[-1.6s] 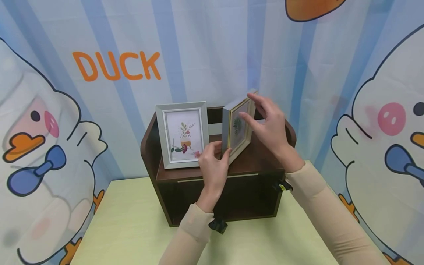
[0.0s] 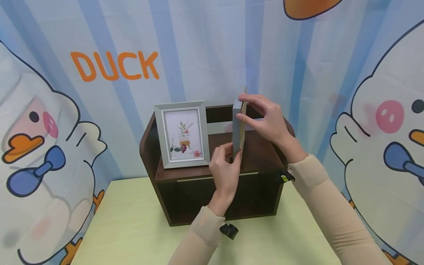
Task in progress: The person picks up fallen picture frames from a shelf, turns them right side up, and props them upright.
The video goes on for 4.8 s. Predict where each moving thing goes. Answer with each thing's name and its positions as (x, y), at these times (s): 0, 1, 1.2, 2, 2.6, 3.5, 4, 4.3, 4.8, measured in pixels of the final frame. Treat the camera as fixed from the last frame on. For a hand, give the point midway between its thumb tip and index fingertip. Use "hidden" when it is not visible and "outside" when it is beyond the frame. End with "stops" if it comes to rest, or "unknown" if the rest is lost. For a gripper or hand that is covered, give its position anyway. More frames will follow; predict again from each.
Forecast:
left hand: (236, 146) (245, 148) (245, 148) (239, 153) (232, 152) (217, 150) (216, 151) (218, 147) (229, 134)
right hand: (237, 111) (243, 109) (243, 109) (242, 109) (238, 110) (227, 112) (224, 114) (227, 109) (233, 110)

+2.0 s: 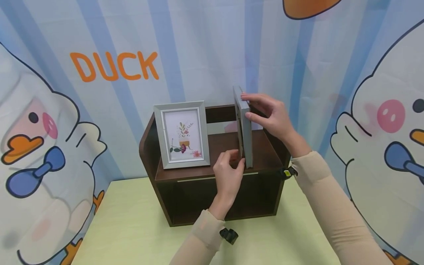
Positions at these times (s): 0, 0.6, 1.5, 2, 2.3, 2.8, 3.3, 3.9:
gold picture frame with green leaf print: (244, 127) (242, 127) (237, 131) stops
left hand: (239, 153) (232, 152) (217, 151) (216, 152) (218, 147) (229, 134) (234, 134) (233, 135)
right hand: (242, 109) (237, 110) (227, 112) (224, 114) (227, 109) (233, 110) (232, 117) (231, 119)

